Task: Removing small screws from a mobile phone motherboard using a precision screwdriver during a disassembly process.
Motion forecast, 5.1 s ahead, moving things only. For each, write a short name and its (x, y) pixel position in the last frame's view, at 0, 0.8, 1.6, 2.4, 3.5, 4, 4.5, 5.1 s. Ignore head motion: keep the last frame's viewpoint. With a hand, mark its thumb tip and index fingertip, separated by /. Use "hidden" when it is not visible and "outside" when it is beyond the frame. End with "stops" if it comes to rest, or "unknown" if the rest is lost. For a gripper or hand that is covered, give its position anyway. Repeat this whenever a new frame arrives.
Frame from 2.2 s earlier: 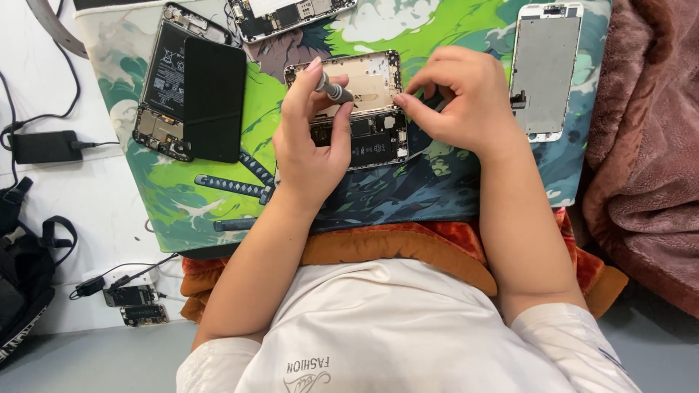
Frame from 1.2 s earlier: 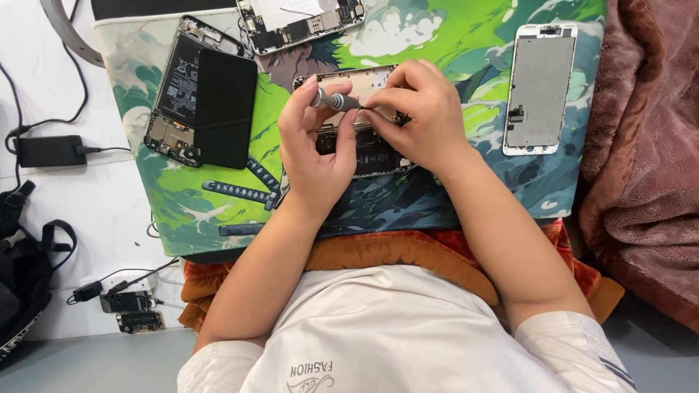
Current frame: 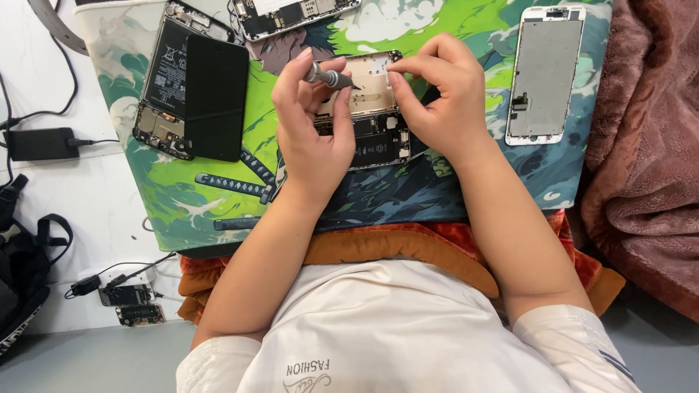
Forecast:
grey precision screwdriver: (330, 77) (344, 90) (366, 114) (401, 125) hidden hidden hidden hidden
left hand: (347, 93)/(312, 61) (358, 105)/(328, 79) (373, 124)/(358, 100) (401, 135)/(403, 113) (414, 131)/(442, 135) (441, 134)/(432, 144) (419, 132)/(437, 144) (412, 125)/(434, 108)
right hand: (392, 72)/(390, 68) (369, 92)/(375, 90) (422, 73)/(425, 70) (395, 111)/(413, 100) (399, 102)/(416, 99) (400, 107)/(414, 101) (402, 101)/(418, 99) (411, 101)/(414, 106)

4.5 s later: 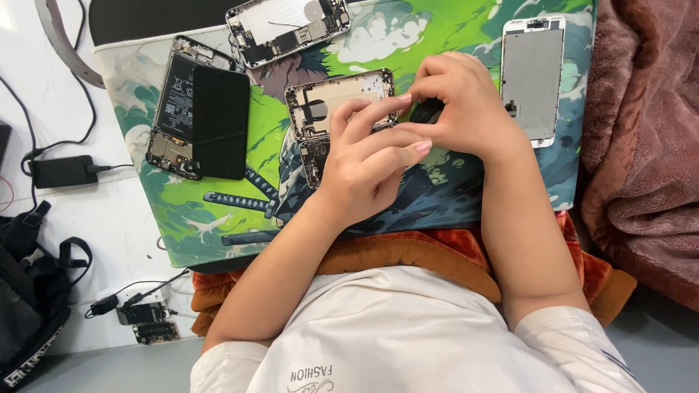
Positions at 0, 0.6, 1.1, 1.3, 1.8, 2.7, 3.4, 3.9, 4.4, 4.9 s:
grey precision screwdriver: hidden hidden (319, 92) (326, 93) (330, 95) (358, 111) (364, 115) (343, 108) (322, 100) (308, 94)
left hand: (406, 144)/(423, 154) (402, 137)/(419, 121) (335, 105)/(298, 73) (339, 107)/(310, 76) (345, 108)/(311, 78) (362, 121)/(350, 104) (362, 123)/(363, 102) (365, 126)/(378, 106) (340, 110)/(295, 82) (324, 104)/(267, 74)
right hand: (393, 115)/(409, 113) (401, 115)/(405, 119) (388, 125)/(405, 114) (390, 106)/(404, 108) (365, 116)/(370, 107) (368, 115)/(374, 110) (372, 112)/(372, 110) (368, 112)/(386, 119) (374, 112)/(381, 97) (371, 115)/(372, 104)

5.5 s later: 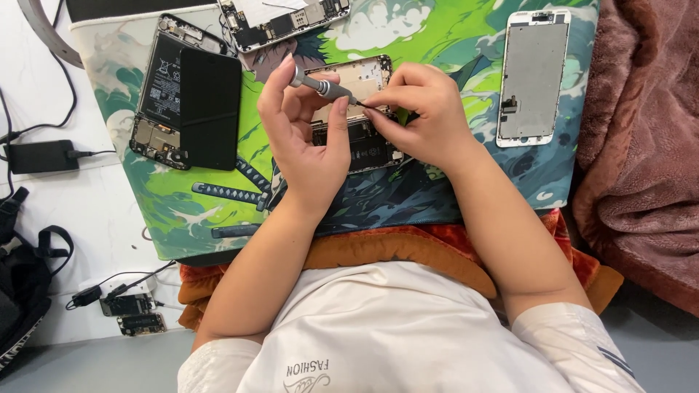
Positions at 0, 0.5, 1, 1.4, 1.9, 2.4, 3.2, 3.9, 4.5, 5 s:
grey precision screwdriver: (324, 87) (319, 86) (321, 86) (321, 86) (322, 85) (314, 85) (310, 86) (347, 115) (361, 117) (374, 122)
left hand: (341, 101)/(294, 68) (335, 97)/(283, 63) (337, 96)/(288, 63) (337, 99)/(288, 63) (338, 98)/(287, 62) (331, 97)/(278, 65) (328, 98)/(273, 66) (357, 125)/(343, 106) (361, 125)/(362, 107) (368, 120)/(376, 118)
right hand: (365, 107)/(364, 102) (364, 108)/(366, 101) (367, 106)/(367, 104) (366, 107)/(366, 105) (367, 107)/(364, 102) (364, 112)/(366, 96) (386, 97)/(386, 92) (380, 119)/(399, 111) stops

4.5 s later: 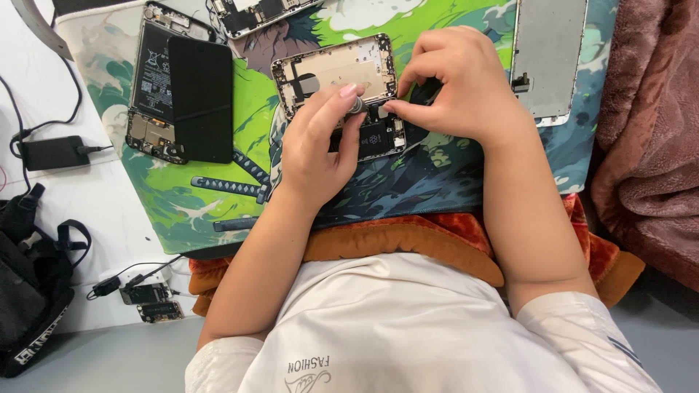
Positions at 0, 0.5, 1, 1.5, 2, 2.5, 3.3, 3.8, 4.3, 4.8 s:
grey precision screwdriver: (355, 105) (367, 110) (349, 99) (333, 89) (318, 79) (314, 69) (333, 80) (348, 90) (273, 69) (281, 90)
left hand: (357, 113)/(354, 94) (361, 108)/(369, 106) (356, 112)/(373, 115) (381, 109)/(358, 118) (338, 96)/(303, 65) (336, 87)/(298, 48) (349, 95)/(315, 62) (353, 101)/(341, 74) (299, 80)/(219, 51) (303, 100)/(247, 77)
right hand: (380, 104)/(401, 97) (381, 103)/(402, 96) (382, 101)/(400, 96) (386, 102)/(401, 98) (380, 108)/(405, 99) (379, 101)/(396, 89) (358, 91)/(362, 90) (363, 93)/(364, 90) (393, 57)/(392, 55) (390, 68)/(394, 71)

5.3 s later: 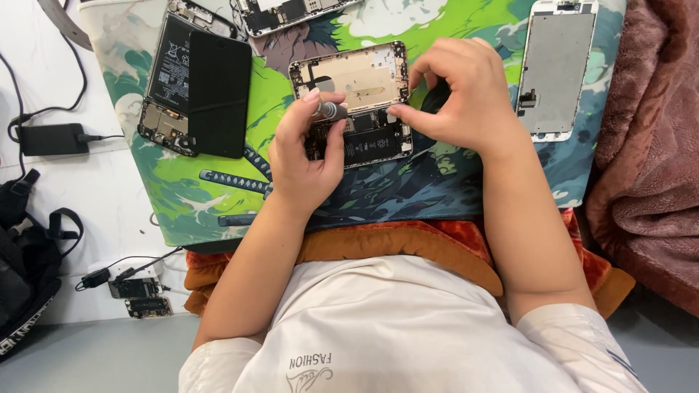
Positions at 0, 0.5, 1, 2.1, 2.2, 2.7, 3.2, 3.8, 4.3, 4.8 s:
grey precision screwdriver: (328, 110) (329, 110) (328, 112) (329, 112) (332, 111) (385, 116) (398, 123) hidden hidden hidden
left hand: (340, 124)/(319, 101) (343, 123)/(317, 97) (343, 125)/(315, 100) (343, 127)/(314, 105) (347, 125)/(317, 101) (393, 131)/(378, 105) (401, 136)/(399, 112) (440, 152)/(439, 147) (419, 136)/(430, 151) (430, 152)/(439, 150)
right hand: (389, 111)/(415, 91) (385, 119)/(417, 102) (388, 114)/(417, 104) (397, 104)/(431, 99) (395, 106)/(429, 100) (390, 107)/(426, 97) (396, 104)/(424, 97) (398, 99)/(426, 97) (403, 96)/(422, 96) (397, 98)/(423, 96)

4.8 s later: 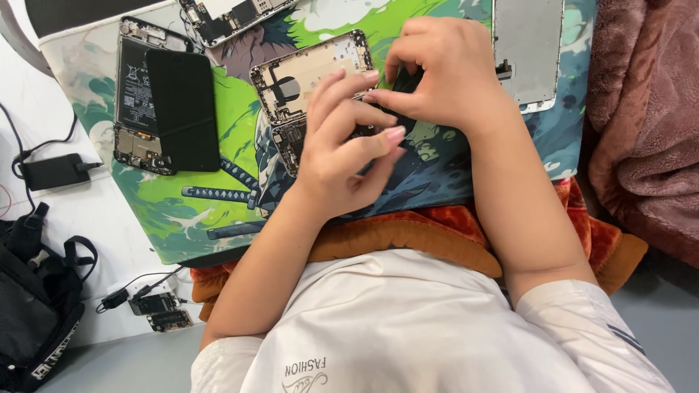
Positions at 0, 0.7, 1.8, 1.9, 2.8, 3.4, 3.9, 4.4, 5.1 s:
grey precision screwdriver: hidden (243, 69) (288, 81) (286, 79) (278, 84) (283, 73) (286, 70) (285, 74) (279, 77)
left hand: (395, 142)/(400, 139) (269, 78)/(195, 53) (307, 94)/(268, 64) (306, 93)/(267, 63) (301, 96)/(255, 79) (306, 87)/(260, 60) (308, 84)/(263, 54) (309, 88)/(257, 58) (305, 90)/(248, 65)
right hand: (365, 88)/(391, 82) (366, 81)/(394, 83) (367, 70)/(391, 78) (367, 70)/(391, 78) (321, 82)/(326, 76) (339, 76)/(342, 62) (340, 78)/(338, 69) (325, 81)/(335, 82) (325, 80)/(332, 81)

